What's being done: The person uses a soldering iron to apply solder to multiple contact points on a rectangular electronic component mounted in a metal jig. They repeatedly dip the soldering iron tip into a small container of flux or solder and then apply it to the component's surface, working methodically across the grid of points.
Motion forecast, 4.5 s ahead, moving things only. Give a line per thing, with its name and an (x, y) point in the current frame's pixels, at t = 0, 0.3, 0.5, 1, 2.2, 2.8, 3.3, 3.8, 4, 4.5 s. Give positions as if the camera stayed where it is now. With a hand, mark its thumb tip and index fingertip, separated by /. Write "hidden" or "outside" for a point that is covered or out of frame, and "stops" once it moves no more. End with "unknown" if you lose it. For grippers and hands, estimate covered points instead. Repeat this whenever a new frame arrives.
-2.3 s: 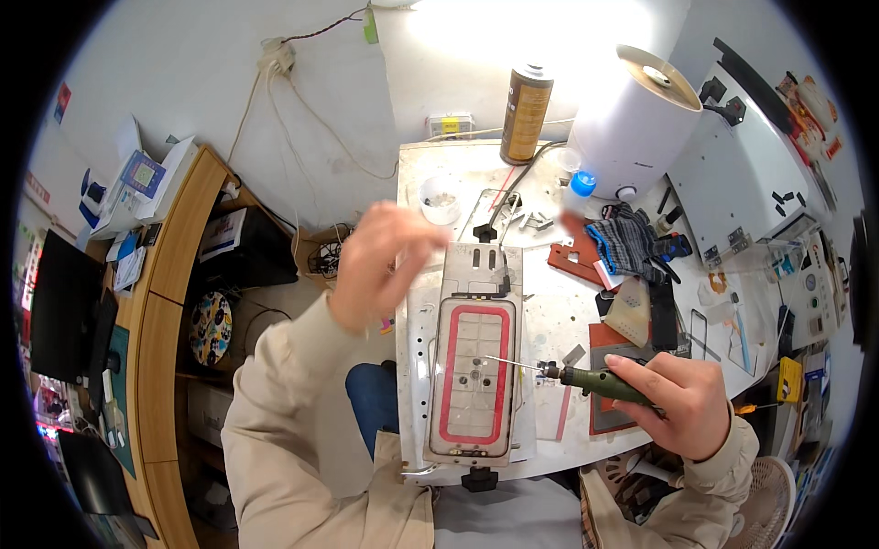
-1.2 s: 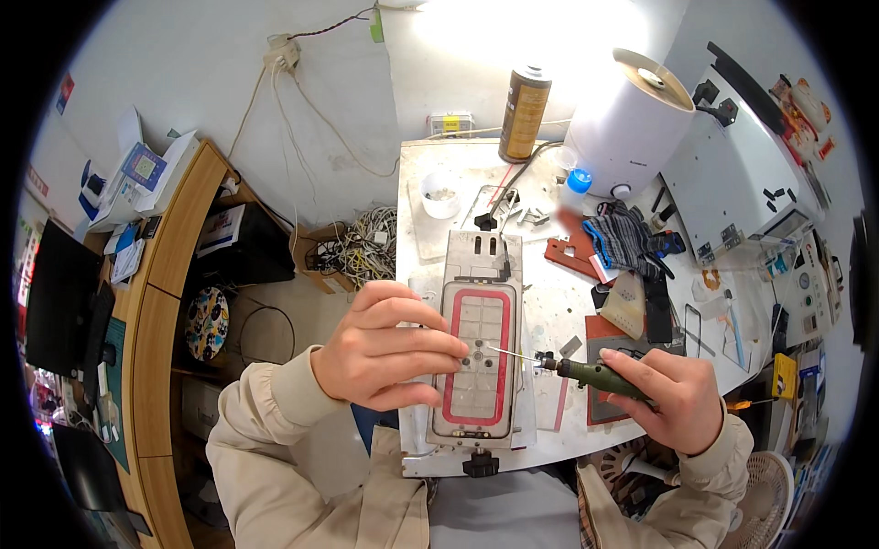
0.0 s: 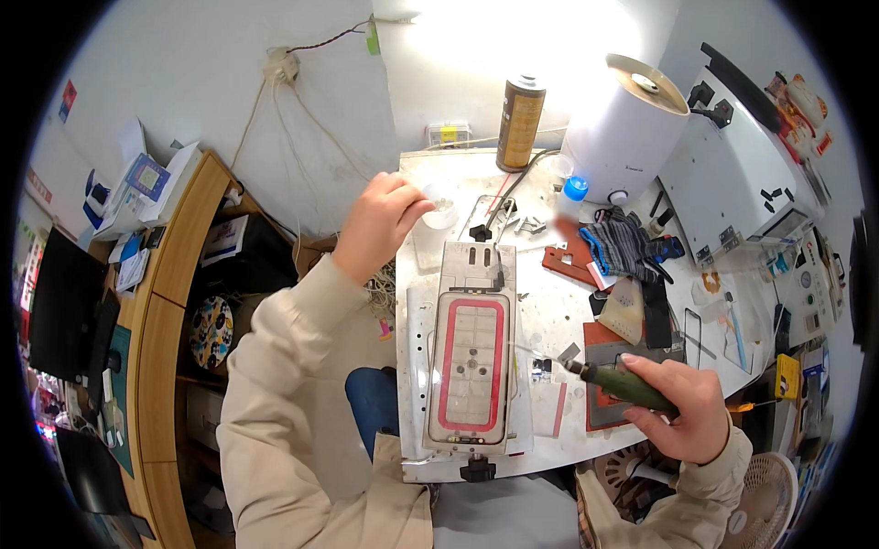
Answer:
green rotary tool with thin metal tip: (613, 382) (602, 386) (592, 383) (586, 393) (587, 421) (590, 435) (584, 435) (647, 398) (625, 403) (636, 398)
left hand: (423, 203)/(421, 202) (437, 199)/(441, 194) (431, 197)/(435, 190) (436, 429)/(452, 381) (441, 421)/(450, 378) (437, 422)/(446, 378) (476, 422)/(493, 413) (367, 292)/(370, 293) (419, 210)/(420, 205) (430, 193)/(443, 185)
right hand: (628, 416)/(628, 358) (621, 418)/(618, 364) (616, 411)/(608, 360) (613, 417)/(600, 370) (617, 436)/(600, 400) (616, 452)/(605, 414) (606, 460)/(600, 411) (653, 438)/(648, 383) (638, 441)/(635, 383) (640, 436)/(644, 380)

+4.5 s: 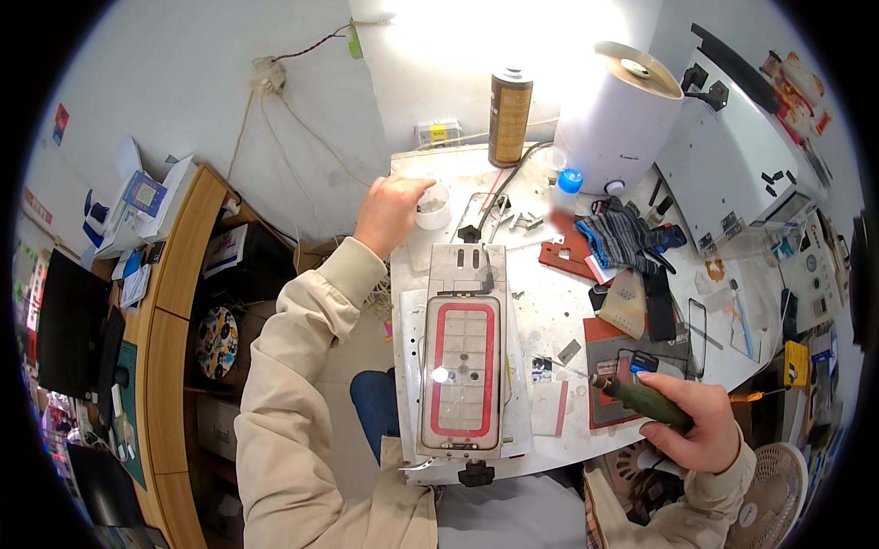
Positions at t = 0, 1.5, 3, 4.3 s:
green rotary tool with thin metal tip: (636, 395) (589, 440) (578, 428) (588, 402)
left hand: (417, 194)/(430, 184) (426, 457)/(447, 402) (456, 411)/(466, 406) (432, 418)/(447, 376)
right hand: (642, 434)/(643, 377) (615, 458)/(604, 420) (605, 458)/(597, 406) (618, 429)/(604, 383)

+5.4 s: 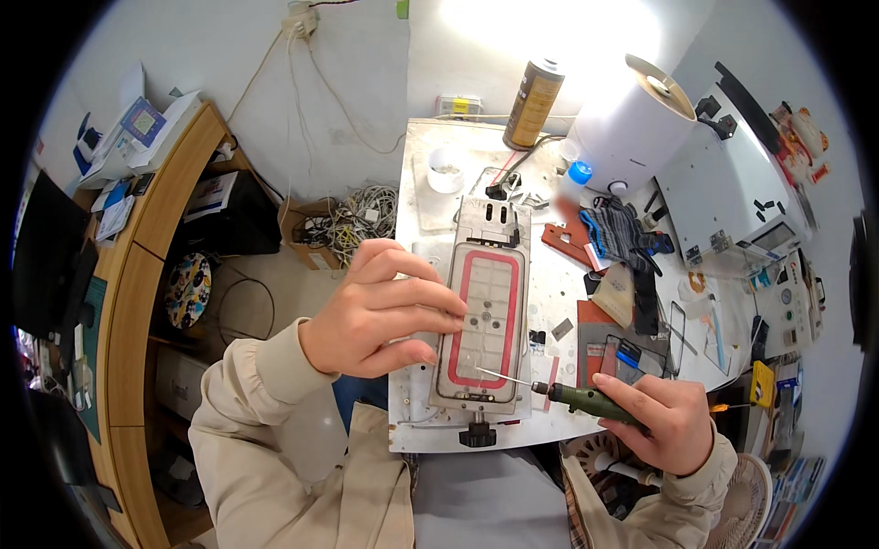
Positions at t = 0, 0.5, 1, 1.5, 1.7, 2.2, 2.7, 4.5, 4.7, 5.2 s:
green rotary tool with thin metal tip: (581, 399) (578, 414) (586, 406) (593, 391) (629, 360) (581, 385) (579, 391) (637, 372) (585, 386) (568, 401)
left hand: (439, 366)/(448, 326) (444, 365)/(449, 325) (477, 393)/(481, 358) (447, 318)/(444, 306) (420, 154)/(403, 155) (451, 185)/(456, 187) (434, 388)/(447, 346) (413, 204)/(405, 207) (439, 157)/(437, 153) (441, 336)/(453, 322)
right hand: (608, 426)/(599, 378) (603, 438)/(597, 394) (605, 436)/(605, 381) (607, 426)/(614, 368) (626, 401)/(640, 343) (608, 413)/(602, 365) (604, 418)/(598, 370) (631, 419)/(636, 359) (605, 418)/(605, 364) (598, 429)/(589, 381)

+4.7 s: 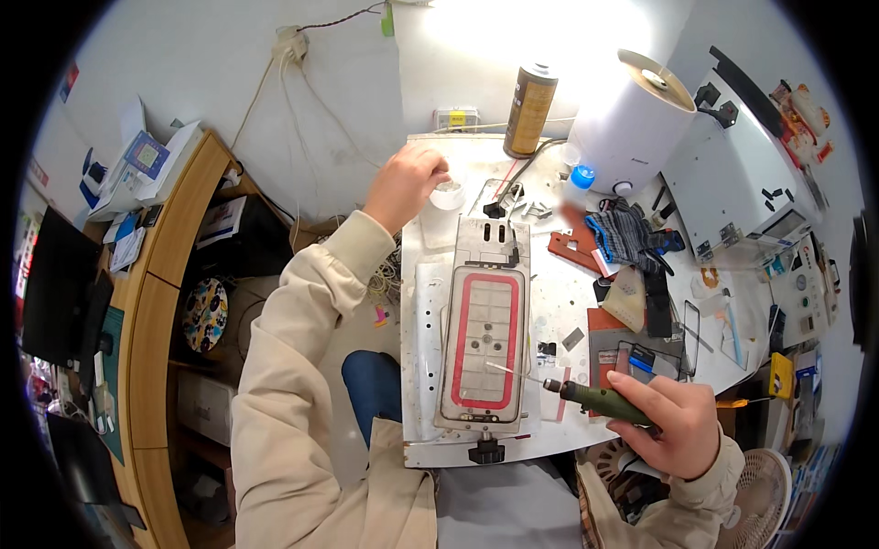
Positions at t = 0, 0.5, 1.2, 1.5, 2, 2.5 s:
green rotary tool with thin metal tip: (595, 398) (578, 414) (575, 430) (572, 430) (566, 443) (567, 465)
left hand: (440, 173)/(437, 168) (442, 362)/(458, 343) (438, 403)/(453, 369) (436, 403)/(454, 369) (446, 445)/(453, 413) (349, 399)/(347, 409)
right hand: (616, 428)/(613, 376) (609, 440)/(597, 394) (604, 453)/(593, 410) (600, 455)/(591, 412) (590, 469)/(583, 422) (583, 497)/(579, 443)

